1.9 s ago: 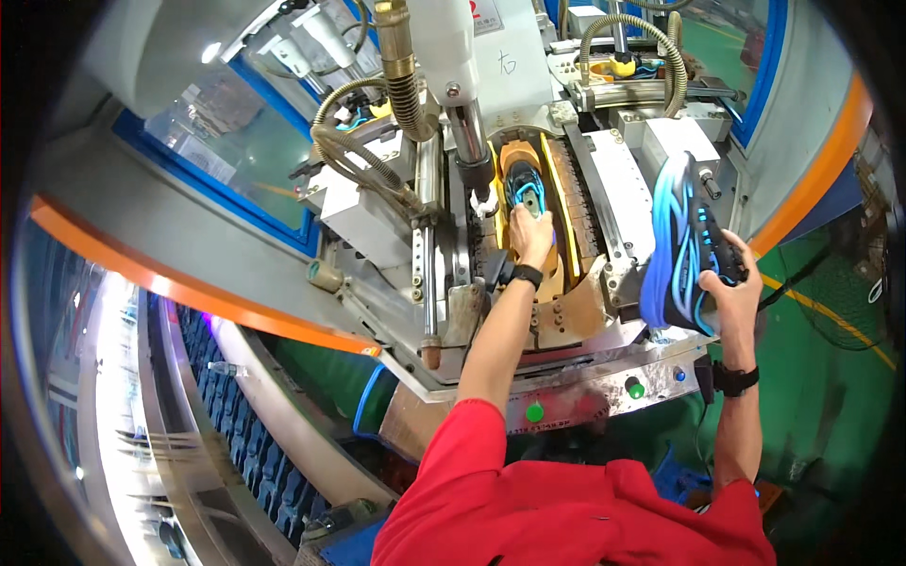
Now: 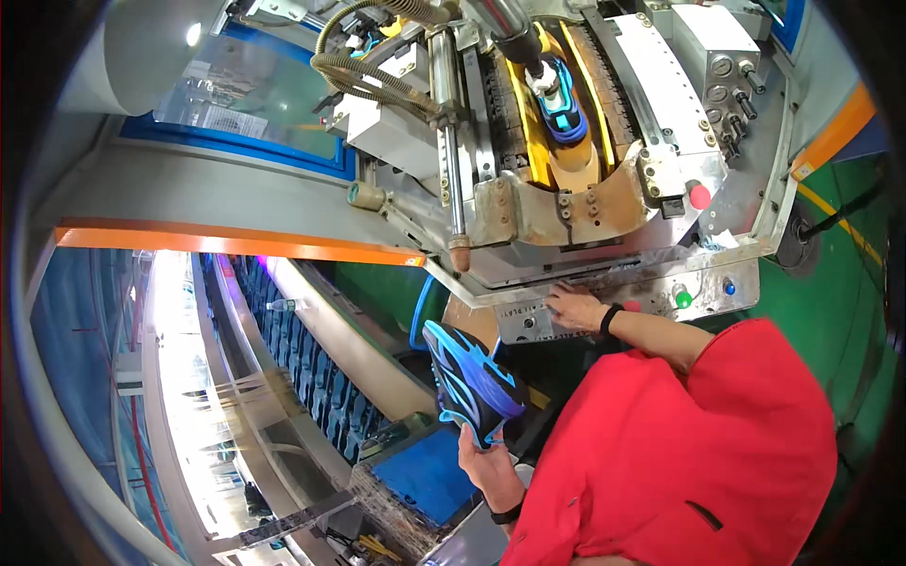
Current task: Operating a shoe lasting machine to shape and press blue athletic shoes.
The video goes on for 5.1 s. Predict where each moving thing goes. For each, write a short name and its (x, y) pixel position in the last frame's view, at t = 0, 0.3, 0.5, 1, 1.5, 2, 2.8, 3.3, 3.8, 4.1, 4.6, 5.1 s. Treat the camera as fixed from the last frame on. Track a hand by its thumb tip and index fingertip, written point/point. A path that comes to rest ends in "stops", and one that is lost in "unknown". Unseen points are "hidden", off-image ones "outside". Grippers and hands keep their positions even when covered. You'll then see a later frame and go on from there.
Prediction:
black and blue athletic shoe: (471, 382) (516, 389) (524, 413) (531, 518) outside outside hidden hidden hidden hidden hidden hidden
black and blue athletic shoe: hidden hidden hidden (297, 557) (297, 557) (280, 547) (298, 531) (473, 375) (725, 171) (741, 128) (559, 88) (551, 98)
black and blue athletic shoe: hidden hidden hidden hidden hidden hidden (566, 113) (566, 113) (566, 113) (557, 94) (506, 230) (438, 387)
left hand: (461, 431)/(463, 416) (492, 433)/(493, 420) (515, 445)/(518, 436) (558, 506)/(559, 508) (549, 550)/(555, 550) (551, 542)/(555, 547) outside/(372, 538) (470, 416)/(463, 374) (569, 127)/(550, 128) (565, 109)/(552, 109) (493, 285)/(500, 271) (461, 426)/(460, 420)
right hand: (553, 320)/(550, 307) (555, 317)/(549, 306) (560, 315)/(553, 302) (534, 289)/(527, 284) (284, 512)/(278, 526) outside outside (530, 385)/(502, 332) (740, 197)/(749, 156) (767, 155)/(779, 121) (555, 72)/(569, 49) (549, 145)/(542, 120)

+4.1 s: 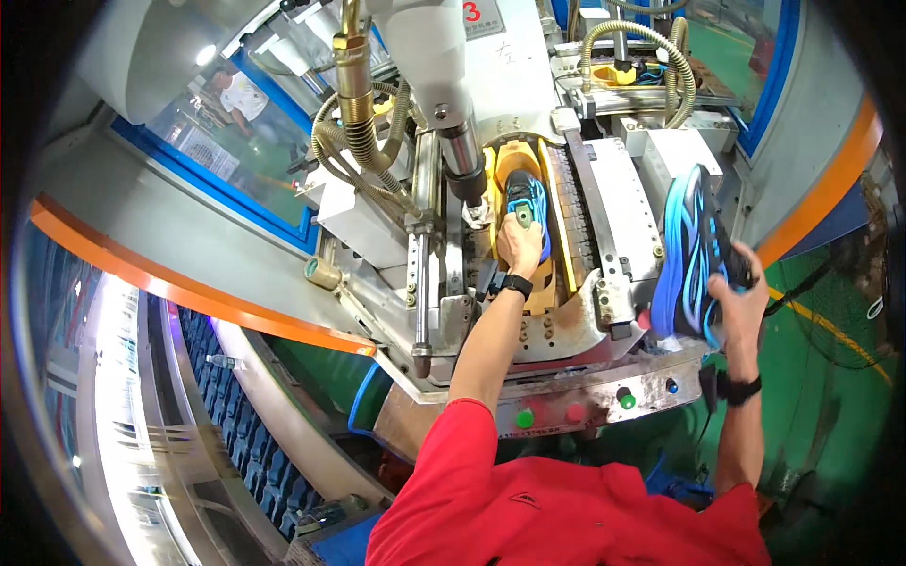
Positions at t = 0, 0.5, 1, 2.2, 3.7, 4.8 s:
black and blue athletic shoe: (697, 259) (530, 205) (523, 216) (523, 216) hidden hidden
black and blue athletic shoe: (527, 209) (475, 348) (395, 479) outside hidden outside
left hand: (531, 223)/(519, 222) (450, 392)/(456, 378) (410, 516)/(408, 510) outside unknown
right hand: (716, 278)/(732, 244) (529, 188)/(545, 165) (514, 261)/(511, 236) (389, 465)/(384, 458) (302, 507)/(305, 501) (302, 552)/(288, 541)

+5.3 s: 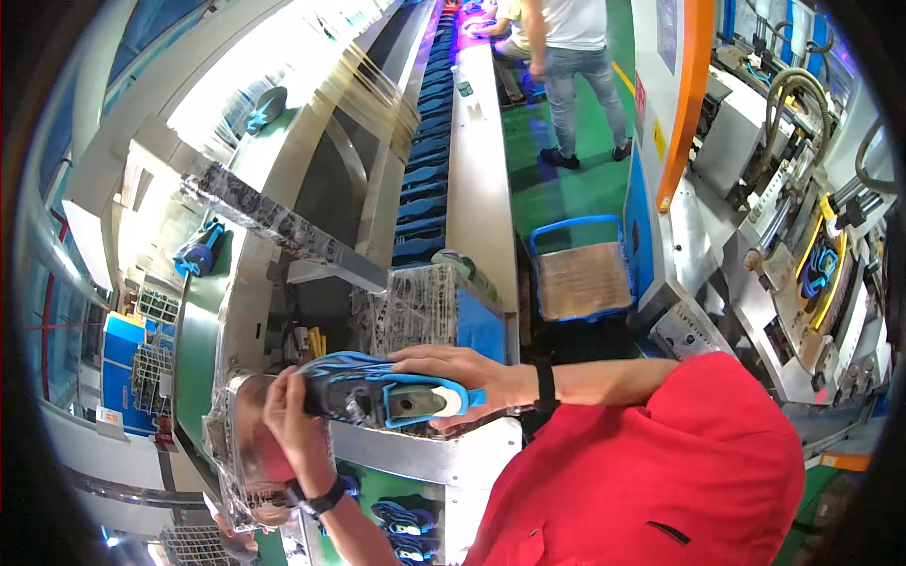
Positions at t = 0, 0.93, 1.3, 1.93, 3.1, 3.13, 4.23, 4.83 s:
black and blue athletic shoe: (379, 392) (401, 357) (396, 352) (376, 350) (846, 398) (847, 401) (812, 273) (813, 268)
black and blue athletic shoe: (818, 269) (818, 269) (818, 269) (818, 269) (829, 269) (826, 267) (664, 316) (612, 421)
left hand: (290, 377)/(296, 368) (409, 381)/(354, 369) (416, 385)/(361, 370) (389, 388)/(353, 373) (816, 270)/(805, 259) (815, 273)/(805, 258) (632, 359)/(625, 349) (593, 448)/(584, 439)
right hand: (436, 431)/(393, 365) (400, 385)/(372, 323) (406, 366)/(386, 326) (411, 368)/(393, 328) (842, 421)/(856, 414) (843, 422)/(856, 416) (813, 258)/(827, 253) (694, 339)/(695, 337)

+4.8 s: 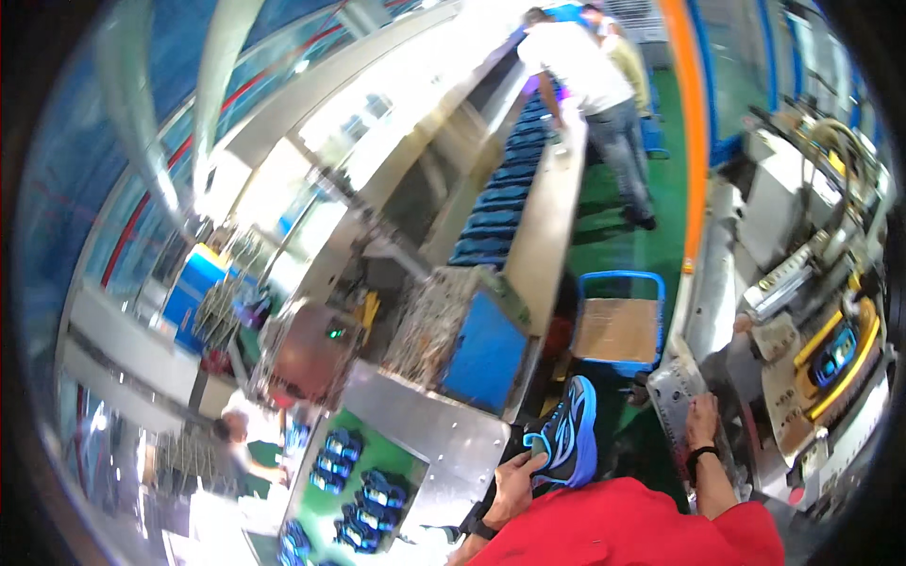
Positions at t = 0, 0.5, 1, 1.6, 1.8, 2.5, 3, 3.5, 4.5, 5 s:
black and blue athletic shoe: (565, 434) (449, 459) (370, 428) (346, 428) hidden hidden hidden hidden hidden hidden
black and blue athletic shoe: (255, 304) (255, 304) (255, 304) (260, 306) (258, 303) (354, 280) (757, 419) hidden (833, 360) (847, 354)
black and blue athletic shoe: hidden hidden hidden hidden hidden hidden (857, 417) (848, 352) (743, 321) (705, 381)
left hand: (543, 455)/(544, 450) (451, 474)/(455, 474) (377, 437)/(381, 442) (360, 430)/(356, 435) (388, 435)/(388, 434) (430, 350)/(416, 302) (726, 419)/(743, 397) (837, 364)/(829, 350) (644, 357)/(650, 355) (606, 383)/(609, 386)
right hand: (694, 404)/(695, 403) (568, 273)/(568, 266) (267, 262)/(272, 251) (248, 312)/(259, 304) (246, 306)/(247, 280) (373, 321)/(336, 251) (748, 447)/(782, 418) unknown

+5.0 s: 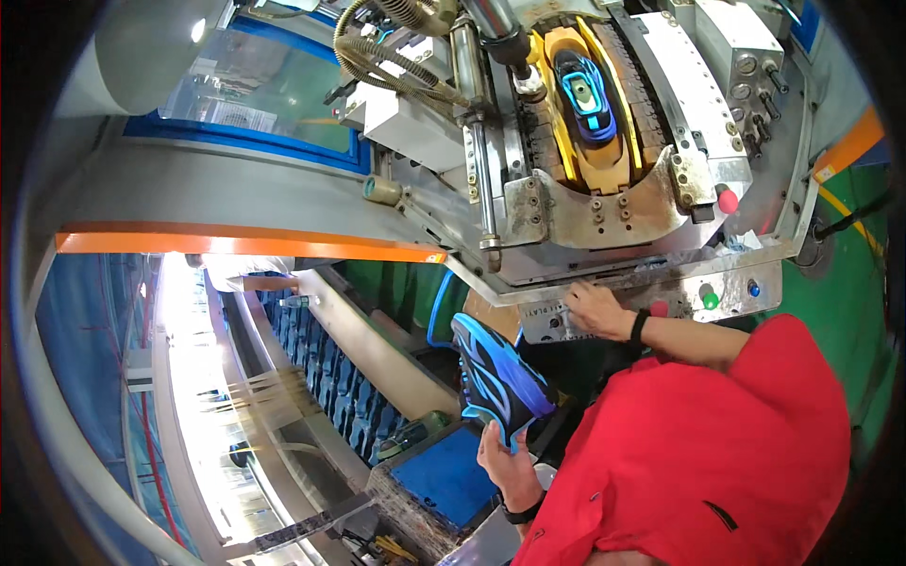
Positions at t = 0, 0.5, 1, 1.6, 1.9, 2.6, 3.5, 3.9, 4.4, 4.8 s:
black and blue athletic shoe: hidden hidden hidden hidden hidden hidden (592, 100) (592, 100) (590, 100) (535, 253)
black and blue athletic shoe: (500, 379) (521, 403) (534, 495) (549, 564) (549, 562) hidden hidden hidden hidden hidden
black and blue athletic shoe: (296, 547) (296, 547) (296, 547) (296, 547) (299, 561) outside (522, 328) (710, 179) (740, 82) (593, 93)
left hand: (489, 428)/(497, 420) (516, 440)/(523, 432) (559, 490)/(559, 483) (564, 545)/(572, 545) (564, 540)/(571, 543) (485, 552)/(488, 539) (520, 393)/(488, 350) (584, 142)/(573, 145) (577, 111)/(574, 118) (507, 308)/(514, 289)
right hand: (575, 315)/(575, 306) (580, 311)/(577, 301) (534, 276)/(531, 275) outside unknown

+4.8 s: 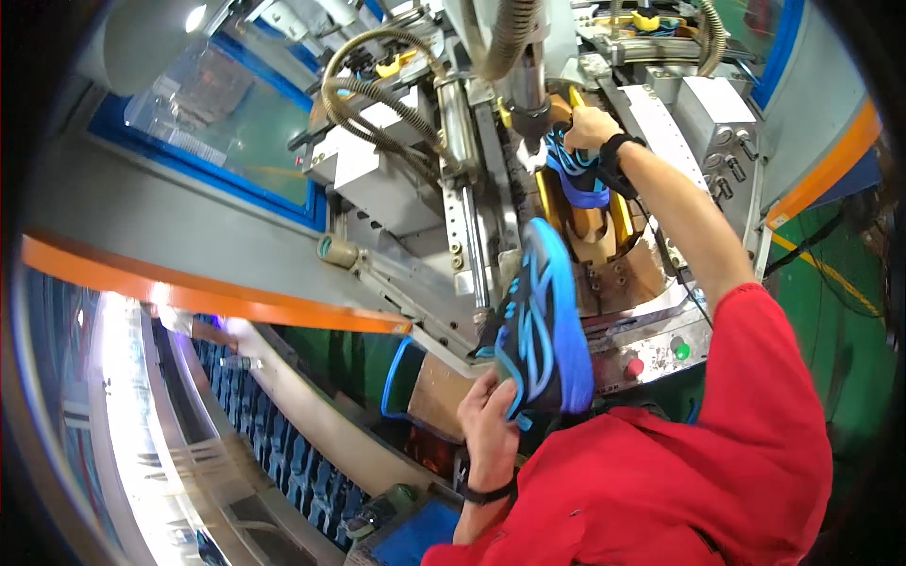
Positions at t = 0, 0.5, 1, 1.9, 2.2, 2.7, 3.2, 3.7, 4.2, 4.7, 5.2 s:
black and blue athletic shoe: (538, 325) (472, 442) (518, 453) (545, 556) outside outside outside outside outside stops
black and blue athletic shoe: hidden hidden outside outside outside outside outside outside outside (438, 565) (416, 549)
left hand: (507, 382)/(509, 362) (465, 486)/(463, 472) (516, 502)/(513, 491) (560, 559)/(561, 557) outside outside outside outside outside outside outside
right hand: (574, 146)/(583, 125) (568, 261)/(566, 239) (549, 375)/(544, 368) (530, 345)/(528, 340) (377, 491)/(366, 492) outside outside outside unknown

